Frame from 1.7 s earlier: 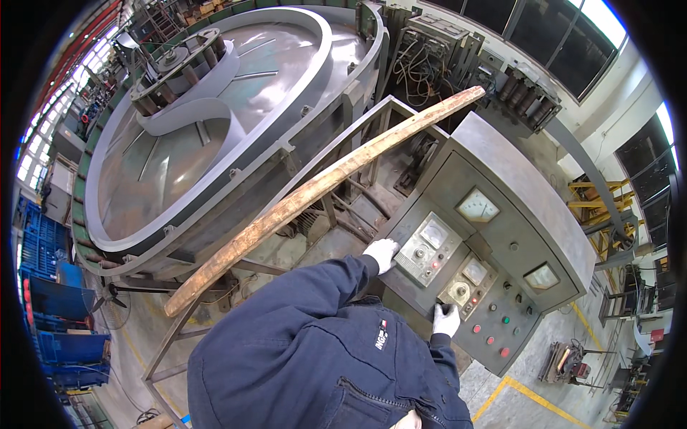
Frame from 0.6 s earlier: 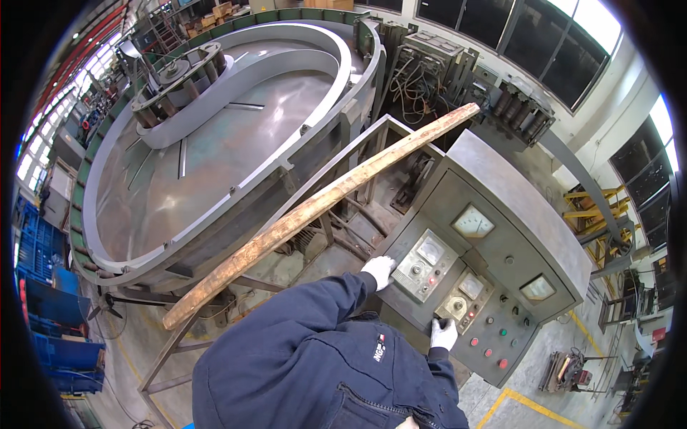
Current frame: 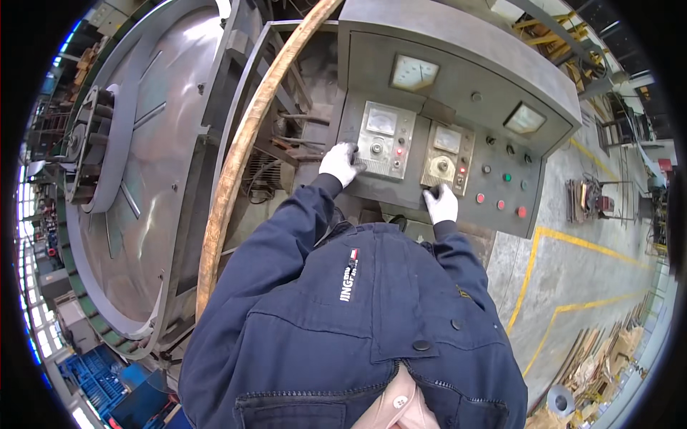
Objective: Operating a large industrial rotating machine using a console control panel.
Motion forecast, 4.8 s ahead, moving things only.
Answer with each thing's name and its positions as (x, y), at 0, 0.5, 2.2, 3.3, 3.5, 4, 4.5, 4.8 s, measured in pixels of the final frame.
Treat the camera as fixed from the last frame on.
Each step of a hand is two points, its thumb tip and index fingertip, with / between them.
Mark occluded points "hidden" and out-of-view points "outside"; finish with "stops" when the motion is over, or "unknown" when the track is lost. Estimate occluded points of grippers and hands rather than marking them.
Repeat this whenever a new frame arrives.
left hand: (363, 165)/(355, 148) (374, 158)/(369, 143) (376, 154)/(371, 146) (358, 161)/(354, 150) (353, 162)/(346, 155) (361, 169)/(352, 160) (366, 170)/(360, 161) (366, 169)/(360, 159)

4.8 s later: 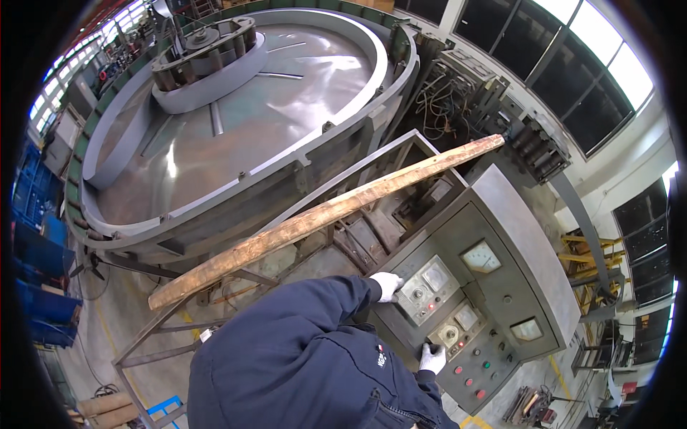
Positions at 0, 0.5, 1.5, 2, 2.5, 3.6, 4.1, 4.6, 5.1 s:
left hand: (396, 299)/(396, 289) (395, 300)/(396, 287) (397, 301)/(398, 288) (399, 302)/(402, 288) (395, 302)/(397, 289) (392, 301)/(392, 288) (389, 298)/(390, 285) (382, 294)/(383, 280) (382, 294)/(384, 280)

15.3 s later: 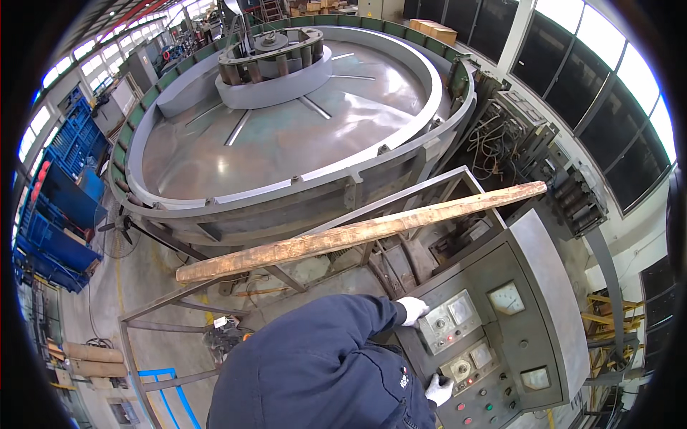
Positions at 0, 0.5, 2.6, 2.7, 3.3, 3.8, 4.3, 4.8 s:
left hand: (418, 327)/(421, 315) (417, 327)/(421, 316) (405, 314)/(409, 303) (405, 314)/(409, 303) (408, 317)/(410, 306) (413, 325)/(416, 313) stops

